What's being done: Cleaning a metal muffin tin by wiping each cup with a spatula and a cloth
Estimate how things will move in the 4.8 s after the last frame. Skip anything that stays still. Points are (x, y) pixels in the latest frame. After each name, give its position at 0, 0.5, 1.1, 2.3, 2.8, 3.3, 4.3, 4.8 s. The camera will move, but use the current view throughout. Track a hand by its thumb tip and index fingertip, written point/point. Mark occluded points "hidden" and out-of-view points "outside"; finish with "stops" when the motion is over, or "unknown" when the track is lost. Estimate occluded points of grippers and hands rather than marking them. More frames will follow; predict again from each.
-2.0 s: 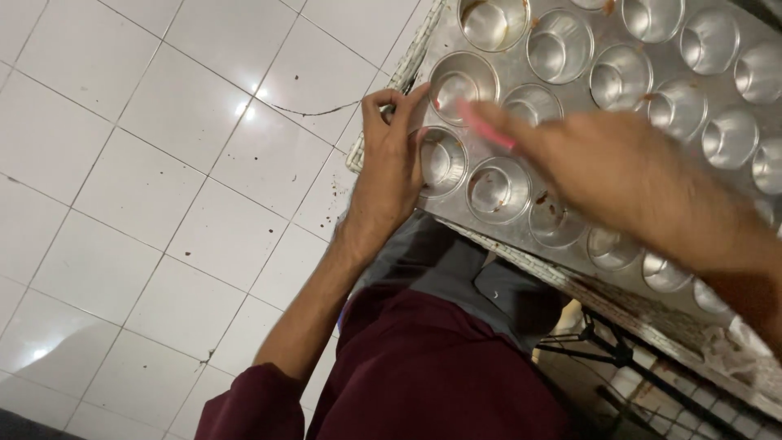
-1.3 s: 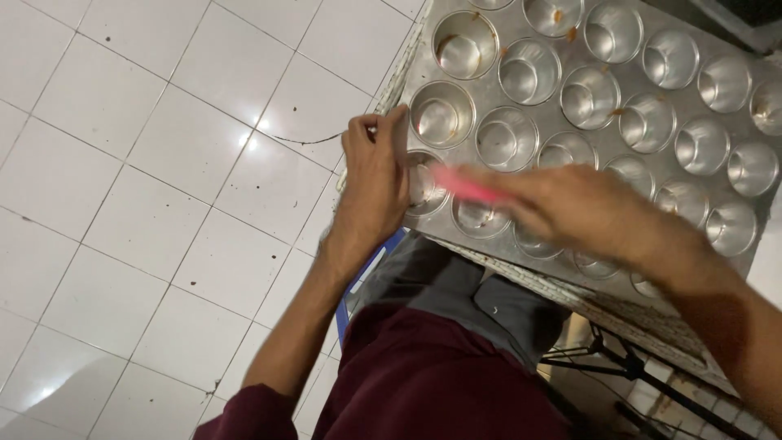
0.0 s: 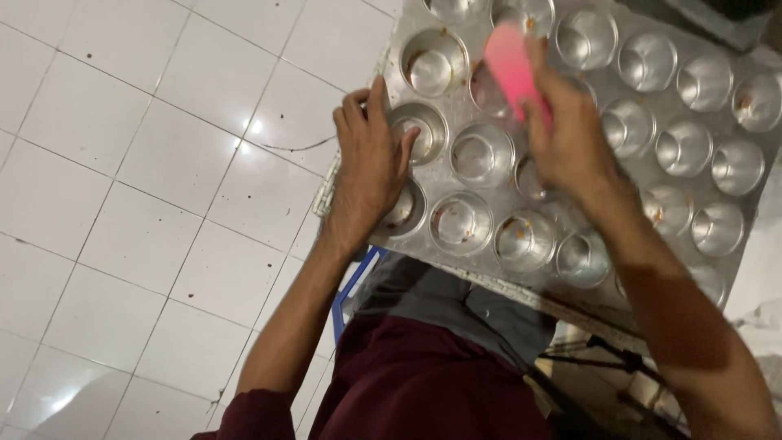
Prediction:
metal muffin tin: (583, 149) (586, 149) (585, 149) (581, 149) (583, 146) (591, 148) (592, 136) (591, 135)
pink spatula: (533, 105) (514, 118) (530, 101) (500, 107) (484, 101) (542, 40) (541, 28) (511, 66)
left hand: (415, 129)/(381, 82) (413, 125)/(379, 73) (413, 126)/(379, 76) (419, 126)/(377, 71) (412, 123)/(377, 73) (383, 138)/(381, 73) (386, 144)/(377, 76) (380, 137)/(371, 67)
right hand: (532, 106)/(535, 40) (506, 121)/(509, 55) (529, 107)/(525, 44) (494, 121)/(472, 85) (482, 104)/(459, 45) (498, 48)/(464, 15) (522, 56)/(444, 18) (465, 82)/(436, 44)

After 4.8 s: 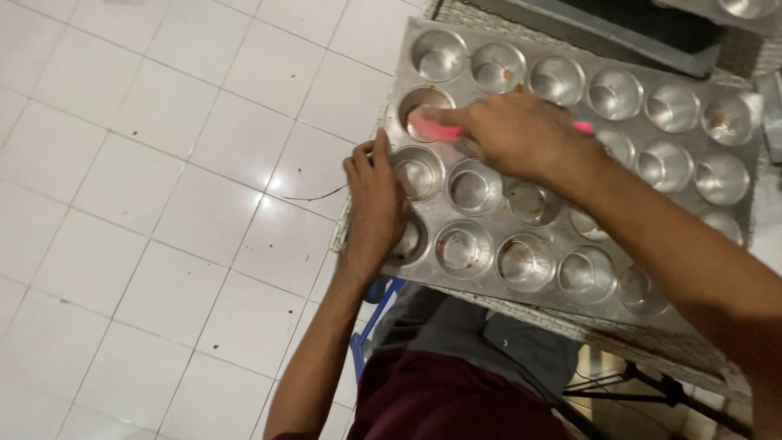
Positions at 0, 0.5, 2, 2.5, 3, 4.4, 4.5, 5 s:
metal muffin tin: (571, 178) (589, 197) (573, 196) (570, 192) (571, 193) (564, 184) (561, 184) (556, 180)
pink spatula: (495, 127) (588, 128) (611, 130) (583, 127) (592, 162) (625, 197) (667, 182) (665, 196)
left hand: (391, 189)/(382, 134) (481, 151)/(468, 127) (499, 120)/(505, 111) (498, 117)/(503, 107) (493, 116)/(503, 105) (483, 108)/(496, 98) (479, 107)/(492, 97) (482, 101)/(490, 95)
right hand: (458, 141)/(433, 114) (584, 127)/(596, 69) (575, 121)/(572, 119) (575, 127)/(575, 69) (589, 157)/(598, 108) (616, 188)/(642, 148) (660, 178)/(694, 132) (654, 189)/(665, 149)

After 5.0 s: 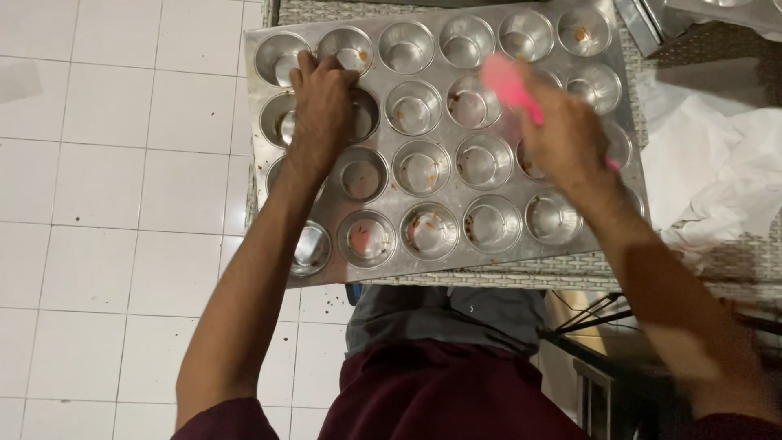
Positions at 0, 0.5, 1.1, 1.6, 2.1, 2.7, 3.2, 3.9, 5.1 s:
metal muffin tin: (448, 133) (452, 126) (458, 135) (465, 138) (473, 139) (482, 150) (479, 139) stops
pink spatula: (538, 114) (592, 71) (548, 69) (557, 64) (398, 65) (397, 92) (373, 117) (374, 113) (407, 112)
left hand: (350, 84)/(357, 77) (369, 96)/(351, 57) (333, 98)/(367, 77) (346, 107)/(350, 71) (321, 110)/(318, 94) (323, 110)/(320, 98) (313, 112)/(300, 82) (307, 113)/(300, 88) (332, 117)/(320, 92)
right hand: (527, 111)/(520, 70) (590, 66)/(605, 11) (541, 55)/(549, 30) (553, 51)/(557, 36) (391, 68)/(377, 19) (390, 97)/(382, 77) (361, 117)/(334, 85) (353, 114)/(303, 95) (409, 113)/(388, 58)

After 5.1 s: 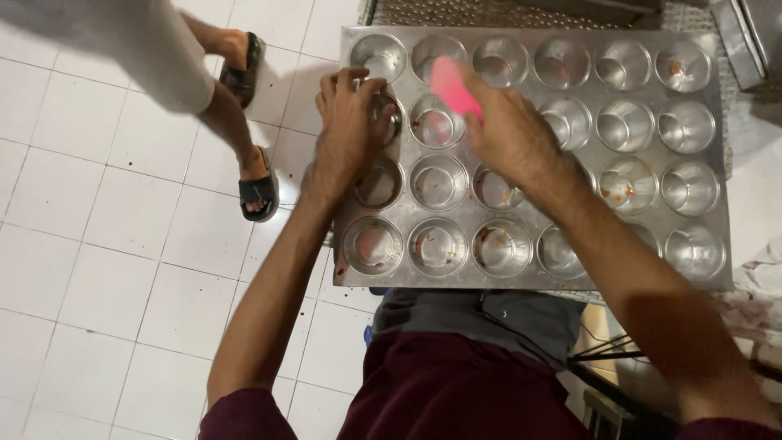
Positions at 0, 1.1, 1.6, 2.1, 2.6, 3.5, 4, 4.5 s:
metal muffin tin: (532, 153) (511, 144) (509, 141) (506, 142) (512, 133) stops
pink spatula: (474, 115) (438, 90) (442, 112) (626, 169) (690, 171) (744, 204) outside outside
crumpled white wiping cloth: outside outside outside outside outside outside outside (773, 242)
left hand: (393, 110)/(386, 84) (394, 141)/(383, 116) (391, 146)/(381, 121) (394, 137)/(401, 118) (494, 150)/(512, 120) (648, 199)/(625, 190) (713, 210)/(715, 200) (754, 251)/(781, 208)
right hand: (476, 116)/(463, 57) (446, 98)/(429, 47) (441, 116)/(419, 69) (594, 188)/(611, 112) (661, 211)/(674, 157) (700, 232)/(714, 207) outside outside

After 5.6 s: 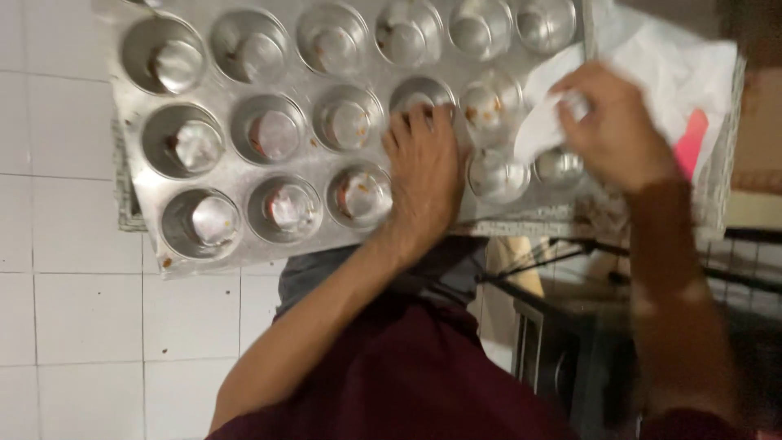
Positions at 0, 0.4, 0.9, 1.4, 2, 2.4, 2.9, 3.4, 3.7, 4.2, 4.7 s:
metal muffin tin: (376, 76) (378, 74) (362, 75) (356, 75) (359, 72) (357, 74) (360, 71) (366, 69) (359, 72) (355, 76) (360, 85)
crumpled white wiping cloth: (546, 110) (581, 149) (568, 180) (533, 183) (543, 192) (541, 204) (574, 156) (579, 169) (563, 177) (579, 174) (589, 142)
left hand: (463, 149)/(447, 110) (500, 152)/(451, 109) (452, 184)/(441, 127) (447, 176)/(431, 139) (447, 174)/(431, 139) (445, 172)/(429, 138) (449, 177)/(433, 142) (456, 179)/(437, 144) (451, 180)/(436, 146) (477, 187)/(487, 151) (472, 181)/(486, 156)
right hand: (562, 113)/(553, 95) (571, 186)/(559, 156) (559, 200)/(553, 186) (521, 193)/(510, 185) (525, 205)/(503, 192) (521, 208)/(513, 200) (538, 166)/(534, 157) (555, 174)/(542, 171) (548, 169)/(548, 163) (544, 180)/(546, 169) (564, 125)/(567, 131)

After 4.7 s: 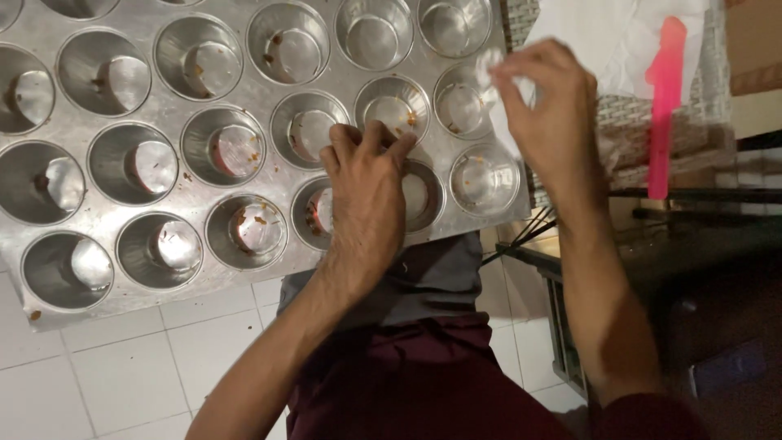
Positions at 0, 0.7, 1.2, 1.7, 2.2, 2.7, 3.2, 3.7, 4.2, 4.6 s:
crumpled white wiping cloth: (503, 98) (518, 119) (515, 110) (524, 146) (504, 150) (446, 66) (429, 45) (458, 109) (456, 102) (449, 97)
left hand: (401, 167)/(411, 134) (404, 164)/(421, 147) (404, 163)/(418, 142) (399, 163)/(411, 123) (391, 160)/(395, 120) (395, 163)/(402, 147) (401, 162)/(411, 158) (404, 162)/(411, 156) (389, 170)/(402, 148) (390, 168)/(403, 145)
right hand: (495, 74)/(500, 80) (518, 98)/(521, 100) (508, 119)/(500, 103) (516, 166)/(528, 134) (503, 160)/(508, 140) (445, 52)/(440, 44) (426, 41)/(424, 36) (455, 117)/(442, 116) (451, 92)/(454, 80) (443, 89)/(447, 93)

